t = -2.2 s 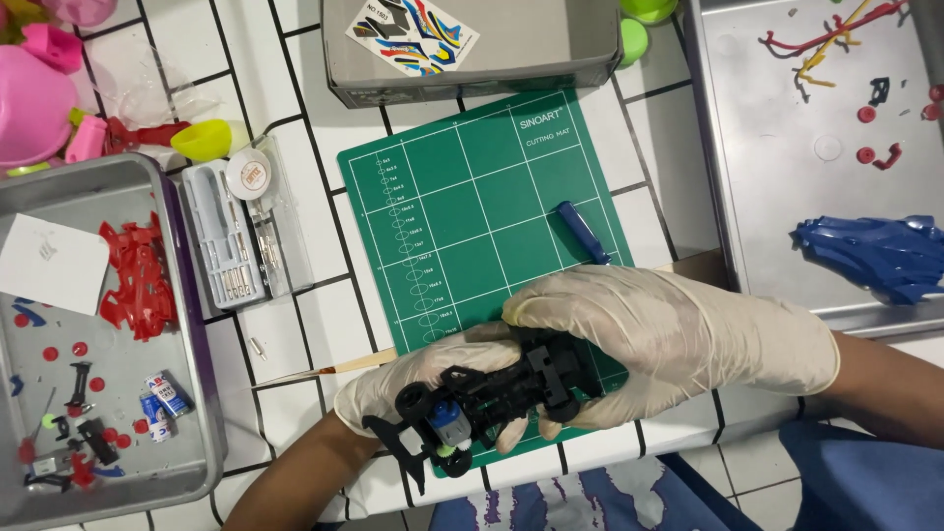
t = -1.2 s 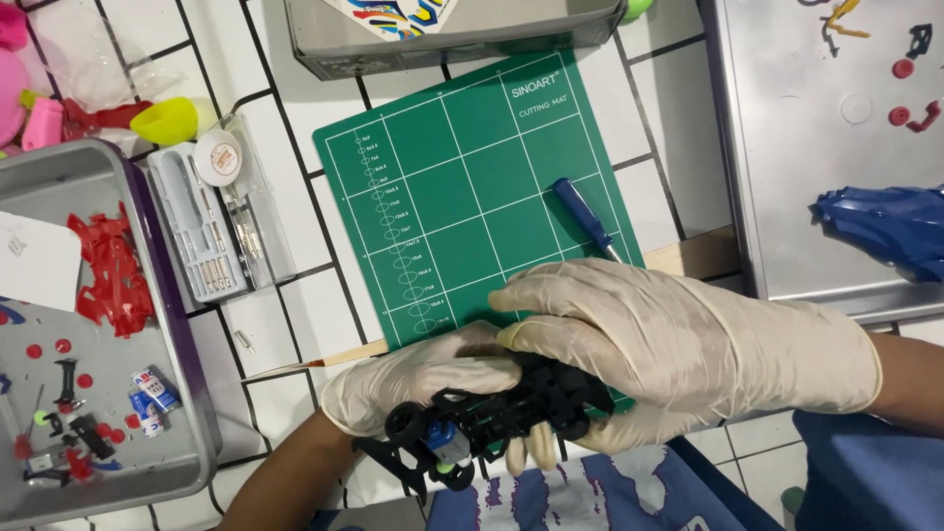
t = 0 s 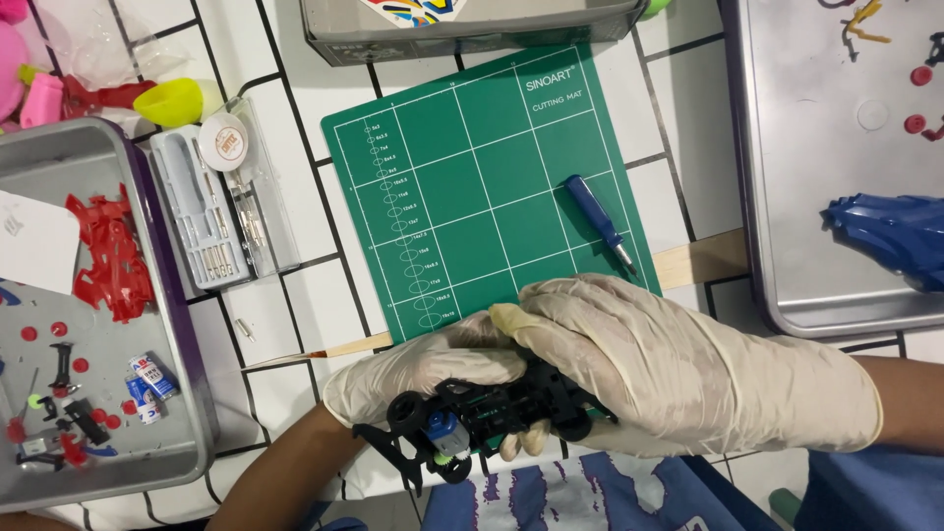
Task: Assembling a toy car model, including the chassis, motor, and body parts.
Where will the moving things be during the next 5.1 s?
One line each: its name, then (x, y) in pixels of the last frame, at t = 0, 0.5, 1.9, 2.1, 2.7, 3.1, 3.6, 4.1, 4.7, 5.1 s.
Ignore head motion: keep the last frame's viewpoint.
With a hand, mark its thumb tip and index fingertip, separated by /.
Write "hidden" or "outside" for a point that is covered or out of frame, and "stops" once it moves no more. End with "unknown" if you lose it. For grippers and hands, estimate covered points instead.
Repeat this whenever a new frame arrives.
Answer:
black toy car chassis: (487, 413) (489, 413) (489, 400) (491, 351) (449, 249) (480, 320) (518, 327) (504, 303) stops
blue car body shell: (891, 235) (891, 235) (891, 235) (891, 235) (891, 235) (891, 235) (891, 235) (906, 221) outside (908, 202)
left hand: (485, 387)/(516, 356) (504, 372)/(522, 338) (489, 375)/(542, 334) (503, 287)/(558, 327) (395, 287)/(464, 189) (455, 409)/(404, 273) (433, 360)/(395, 242) (446, 386)/(439, 249) (458, 381)/(426, 254) (464, 383)/(412, 263)
right hand: (548, 437)/(511, 316) (547, 443)/(502, 327) (548, 438)/(496, 301) (572, 450)/(550, 245) (508, 419)/(578, 274) (508, 410)/(574, 302) (570, 400)/(601, 271) (922, 262)/outside outside (899, 264)/outside

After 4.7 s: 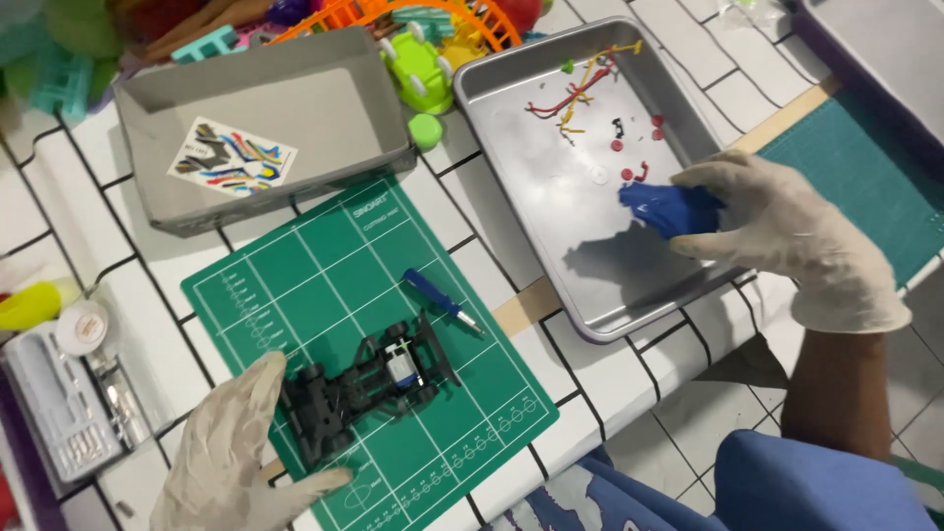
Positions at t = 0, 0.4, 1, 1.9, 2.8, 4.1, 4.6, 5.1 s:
black toy car chassis: (366, 389) (366, 389) (366, 389) (406, 386) (388, 394) (343, 415) (390, 387) (410, 415)
blue car body shell: (671, 208) (654, 222) (670, 195) (448, 373) (434, 376) (388, 394) (410, 372) (406, 433)
left hand: (350, 479)/(273, 370) (358, 480)/(268, 382) (351, 459)/(281, 365) (374, 471)/(329, 355) (373, 469)/(328, 359) (354, 485)/(281, 377) (385, 432)/(356, 372) (392, 434)/(349, 386)
right hand: (676, 253)/(665, 191) (658, 266)/(651, 201) (672, 263)/(644, 185) (473, 409)/(421, 362) (439, 442)/(388, 380) (346, 450)/(310, 402) (412, 364)/(390, 310) (455, 462)/(431, 340)

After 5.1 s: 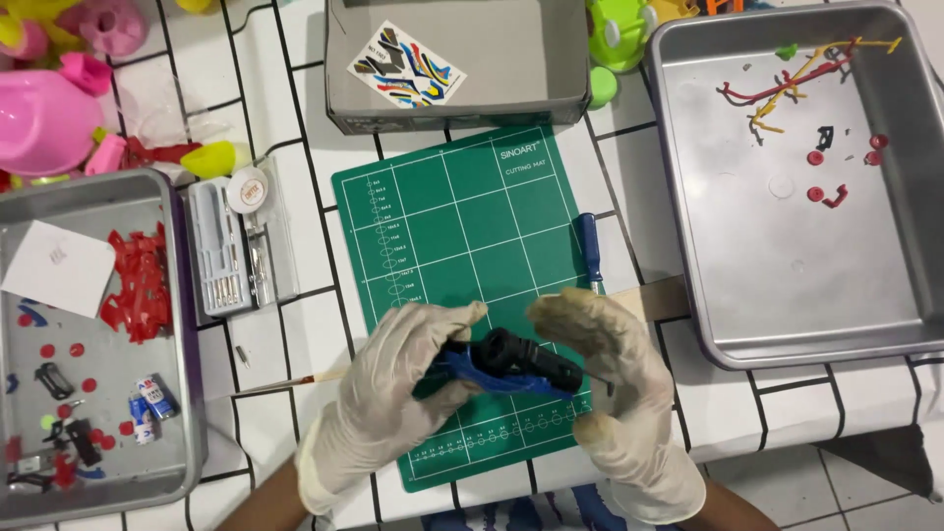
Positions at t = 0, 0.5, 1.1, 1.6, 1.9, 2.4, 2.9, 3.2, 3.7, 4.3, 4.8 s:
black toy car chassis: (516, 361) (531, 393) (512, 430) (518, 429) (517, 427) (598, 357) (528, 392) (526, 394) (465, 313) (426, 263) (429, 264)
blue car body shell: (494, 378) (505, 422) (520, 447) (529, 450) (534, 448) (617, 392) (511, 422) (505, 422) (455, 334) (423, 266) (425, 268)
left hand: (491, 373)/(469, 314) (488, 367)/(503, 326) (465, 393)/(504, 332) (505, 396)/(504, 357) (500, 411)/(500, 358) (494, 394)/(428, 299) (531, 388)/(527, 328) (532, 403)/(522, 334) (499, 341)/(488, 295) (400, 254)/(420, 231) (407, 259)/(418, 227)
right hand: (573, 422)/(569, 297) (517, 416)/(548, 375) (508, 448)/(511, 408) (521, 464)/(535, 420) (527, 466)/(529, 420) (621, 395)/(648, 341) (523, 416)/(534, 373) (518, 424)/(530, 386) (587, 459)/(609, 277) (868, 135)/(853, 117) (855, 140)/(827, 125)

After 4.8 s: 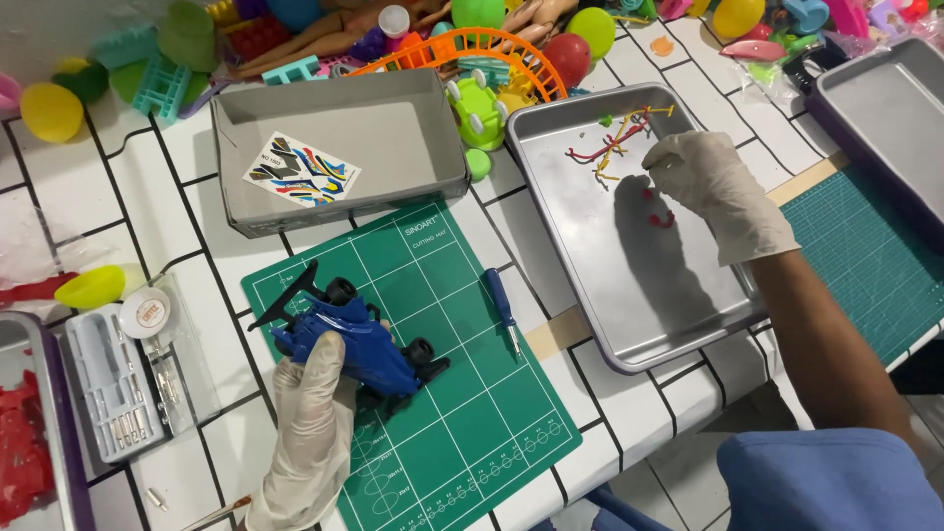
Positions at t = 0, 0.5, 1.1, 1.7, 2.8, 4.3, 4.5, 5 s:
black toy car chassis: (354, 342) (341, 345) (379, 381) (393, 388) (416, 408) (417, 431) stops
blue car body shell: (351, 347) (340, 348) (386, 410) (393, 427) (406, 447) (408, 465) stops
small black clip: (649, 176) (609, 208) (377, 420) hidden hidden hidden hidden hidden
left hand: (331, 342)/(337, 309) (349, 341)/(346, 322) (384, 402)/(358, 355) (393, 397)/(373, 362) (428, 419)/(406, 382) (422, 448)/(412, 385) (418, 444)/(417, 385) (422, 440)/(416, 386)
right hand: (666, 175)/(646, 167) (628, 209)/(615, 202) (422, 411)/(416, 402) (426, 402)/(426, 390) (439, 445)/(422, 337) (409, 442)/(405, 412) (418, 442)/(408, 401) (425, 447)/(409, 396)

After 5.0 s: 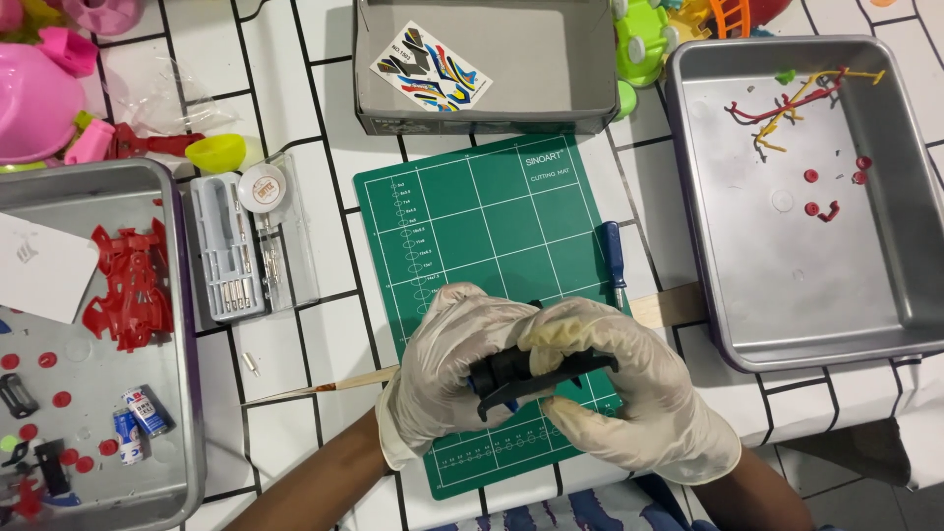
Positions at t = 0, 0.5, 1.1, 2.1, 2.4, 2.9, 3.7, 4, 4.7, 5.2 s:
black toy car chassis: (531, 375) (526, 367) (530, 364) (430, 266) (325, 228) (322, 249) (435, 297) (458, 346) (431, 338) (484, 316)
blue car body shell: (512, 404) (503, 404) (505, 406) (430, 278) (307, 263) (290, 263) (434, 304) (462, 351) (437, 341) (484, 313)
left hand: (520, 384)/(526, 328) (541, 380)/(531, 336) (509, 394)/(534, 329) (443, 328)/(423, 241) (201, 305)/(230, 212) (123, 233)/(245, 159) (431, 374)/(367, 278) (441, 365)/(431, 301) (388, 391)/(349, 305) (442, 444)/(412, 366)
right hand: (551, 395)/(555, 339) (558, 395)/(568, 322) (569, 384)/(598, 314) (564, 420)/(554, 340) (563, 433)/(538, 366) (599, 443)/(572, 382) (553, 418)/(521, 330) (568, 384)/(540, 350) (604, 336)/(555, 277) (847, 241)/(803, 200)

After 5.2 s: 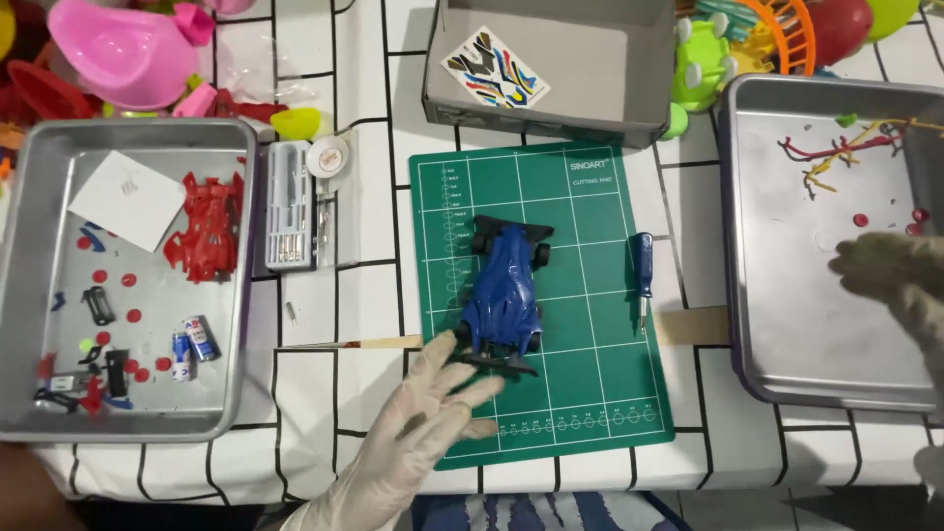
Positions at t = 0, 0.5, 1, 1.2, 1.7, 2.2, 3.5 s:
black toy car chassis: (504, 298) (504, 298) (504, 298) (504, 298) (504, 298) (530, 341) (531, 353)
blue car body shell: (504, 295) (504, 295) (504, 295) (504, 295) (504, 295) (531, 339) (531, 353)
small red roller: (883, 253) (894, 252) (887, 227) (885, 217) (737, 241) (573, 267) (562, 254)
left hand: (461, 400)/(443, 334) (449, 320)/(439, 251) (502, 246)/(484, 190) (492, 222)/(489, 200) (496, 247)/(480, 205) (544, 347)/(530, 253) (548, 359)/(534, 258)
right hand: (896, 291)/(854, 245) (883, 266)/(885, 244) (905, 270)/(902, 262) (866, 262)/(870, 230) (855, 247)/(862, 242) (573, 287)/(579, 258) (564, 283)/(578, 249)

